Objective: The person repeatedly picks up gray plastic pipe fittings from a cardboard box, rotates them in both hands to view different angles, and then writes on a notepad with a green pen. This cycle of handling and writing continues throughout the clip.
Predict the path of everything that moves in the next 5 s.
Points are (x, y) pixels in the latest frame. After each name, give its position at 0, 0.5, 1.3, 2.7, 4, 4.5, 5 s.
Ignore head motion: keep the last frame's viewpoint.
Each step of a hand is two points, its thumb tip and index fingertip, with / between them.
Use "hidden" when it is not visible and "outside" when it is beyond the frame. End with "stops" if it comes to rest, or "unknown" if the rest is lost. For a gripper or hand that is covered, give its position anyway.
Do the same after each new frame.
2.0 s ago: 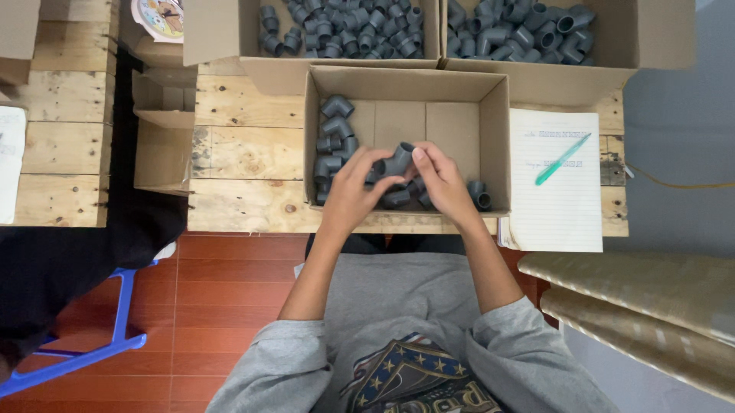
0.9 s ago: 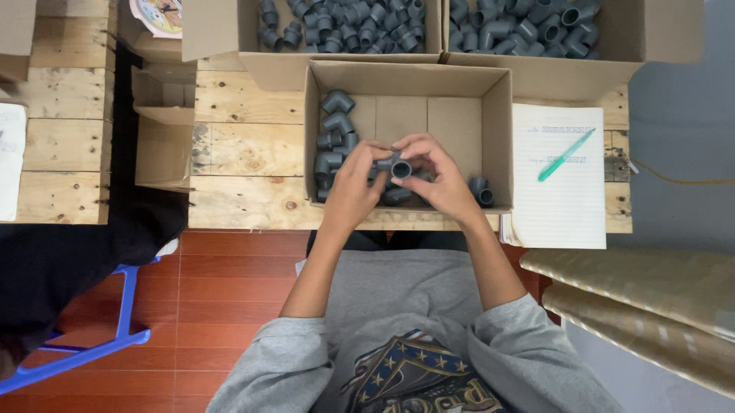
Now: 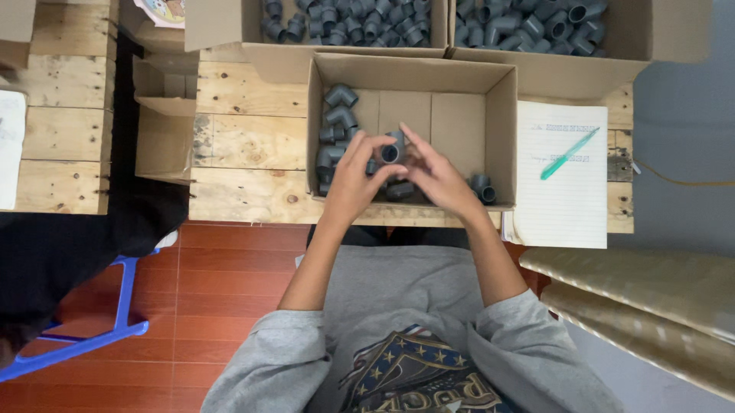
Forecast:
gray plastic elbow fitting: (393, 148) (399, 160) (411, 160) (410, 145) hidden hidden hidden
green pen: (570, 154) (570, 154) (570, 154) (570, 154) (567, 160) (662, 163) (645, 168)
left hand: (404, 169)/(393, 142) (408, 177)/(404, 150) (399, 164)/(398, 136) (396, 153)/(391, 128) (410, 167)/(412, 159) (508, 245)/(523, 242) (492, 241)/(515, 231)
right hand: (406, 171)/(401, 128) (401, 175)/(389, 134) (398, 173)/(393, 137) (407, 152)/(412, 136) (553, 158)/(562, 142) (639, 152)/(628, 151) (621, 159)/(611, 160)

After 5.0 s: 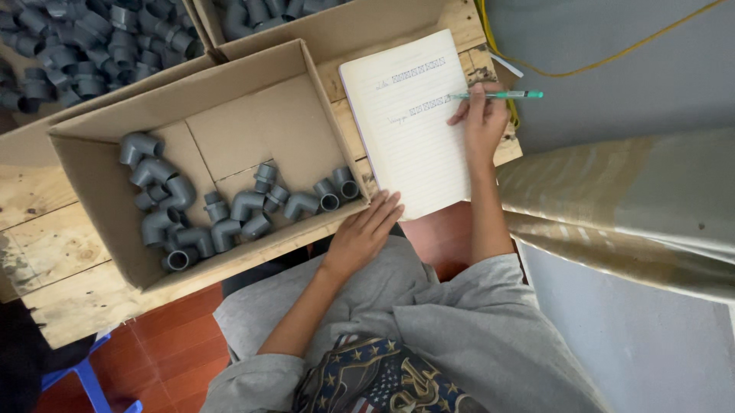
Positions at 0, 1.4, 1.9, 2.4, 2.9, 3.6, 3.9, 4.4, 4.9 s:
gray plastic elbow fitting: (326, 195) (326, 195) (281, 192) (230, 189) (237, 201) (231, 197) (228, 203) (226, 208) (245, 204)
green pen: (497, 95) (418, 123) stops
left hand: (386, 224)/(402, 207) (338, 289)/(345, 275) (268, 342)/(276, 329) (216, 235)/(183, 198) (219, 233)/(200, 218) (213, 233)/(171, 204) (221, 234)/(175, 203) (226, 240)/(181, 206) (228, 231)/(205, 208)
right hand: (479, 86)/(470, 90) (354, 140)/(339, 127) (320, 201)/(308, 176) (228, 224)/(220, 203) (231, 223)/(218, 199) (235, 215)/(227, 189) (226, 230)/(211, 211) (223, 230)/(208, 183) (230, 231)/(217, 202)

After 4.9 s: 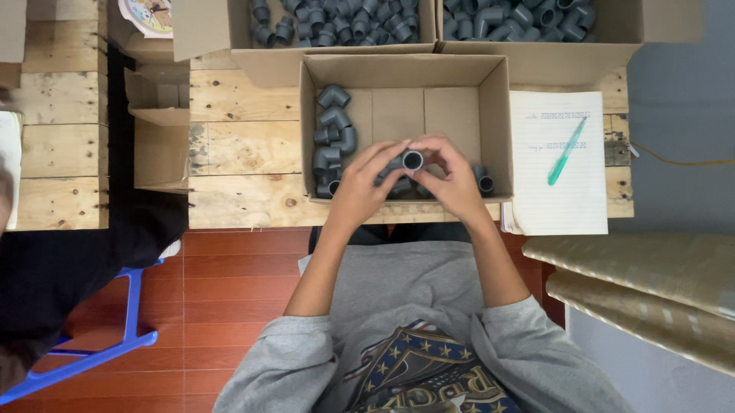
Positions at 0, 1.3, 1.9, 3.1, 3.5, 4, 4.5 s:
gray plastic elbow fitting: (410, 161) (395, 161) (397, 163) (398, 157) (398, 161) stops
left hand: (409, 169)/(412, 141) (410, 181)/(399, 132) (402, 177)/(398, 136) (397, 168)/(394, 128) (403, 168)/(405, 138) (400, 173)/(403, 147) (400, 171)/(398, 140)
right hand: (405, 172)/(412, 144) (408, 165)/(401, 144) (399, 176)/(399, 151) (406, 171)/(409, 151) (403, 171)/(399, 149) (397, 182)/(403, 149) (406, 177)/(410, 151)

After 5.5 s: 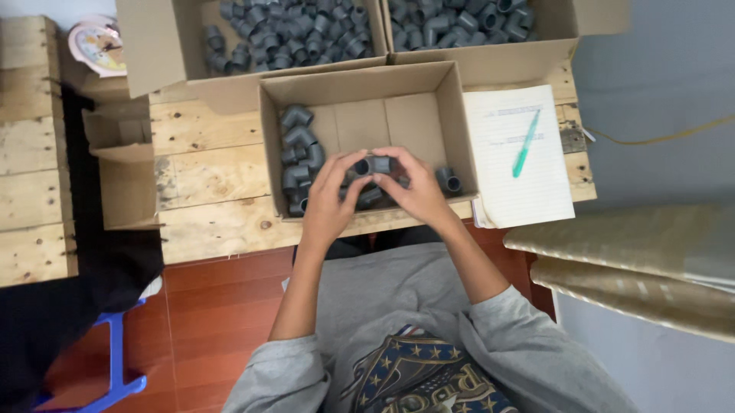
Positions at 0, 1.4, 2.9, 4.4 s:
gray plastic elbow fitting: (402, 190) (402, 190) (402, 190) (387, 163)
green pen: (526, 145) (521, 152) (586, 142) (519, 145)
left hand: (368, 176)/(367, 152) (369, 184)/(373, 167) (485, 223)/(495, 213) (360, 227)/(350, 198)
right hand: (375, 178)/(375, 150) (517, 152)/(524, 128) (558, 128)/(556, 132) (387, 180)/(399, 157)

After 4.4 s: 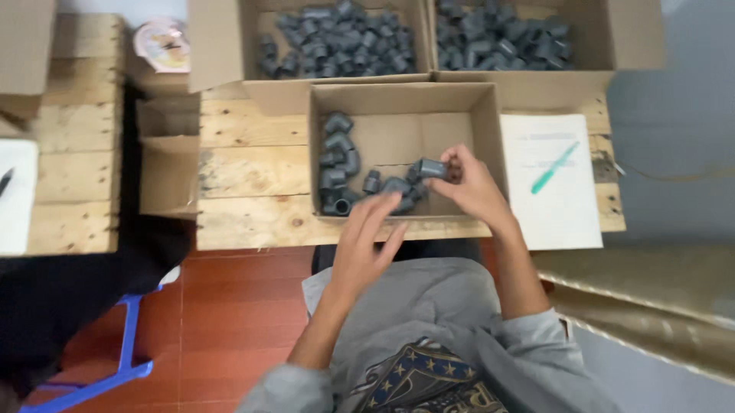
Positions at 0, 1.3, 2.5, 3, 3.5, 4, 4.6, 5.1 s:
gray plastic elbow fitting: (428, 170) (403, 164) (399, 174) (529, 48) hidden hidden hidden hidden
green pen: (555, 168) (555, 168) (555, 168) (555, 168) (552, 172) (651, 172) (618, 174) (615, 180)
left hand: (406, 224)/(401, 195) (404, 182)/(397, 152) (398, 182)/(404, 161) (404, 181)/(406, 173) (410, 187)/(414, 176) (506, 257)/(535, 240) (499, 251)/(523, 235) (501, 253)/(523, 237)
right hand: (428, 185)/(441, 164) (409, 168)/(404, 166) (409, 177)/(408, 156) (531, 54)/(542, 40) (552, 148)/(564, 139) (635, 159)/(627, 161) (600, 156)/(595, 163) (599, 160)/(598, 163)

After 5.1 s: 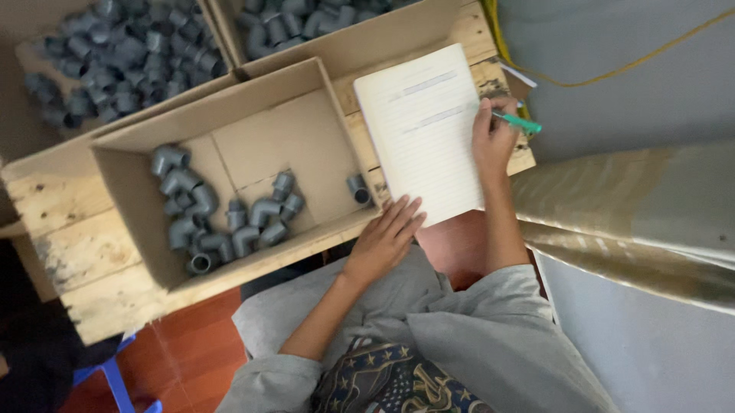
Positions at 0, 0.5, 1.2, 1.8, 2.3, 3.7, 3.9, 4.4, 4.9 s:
gray plastic elbow fitting: (358, 189) (358, 189) (302, 205) (239, 223) (232, 223) (245, 217) (244, 222) (258, 210) (312, 11)
green pen: (510, 118) (446, 129) stops
left hand: (410, 237)/(425, 216) (359, 299)/(362, 283) (276, 330)/(269, 309) (238, 237)/(209, 212) (233, 246)/(193, 216) (250, 238)/(229, 214) (255, 244)/(229, 219) (244, 242)/(221, 216) (247, 241)/(246, 228)
right hand: (484, 103)/(486, 106) (395, 143)/(388, 131) (340, 218)/(332, 205) (237, 242)/(219, 210) (249, 224)/(239, 201) (246, 224)/(243, 179) (251, 209)/(238, 195) (248, 216)/(253, 201) (341, 20)/(352, 7)

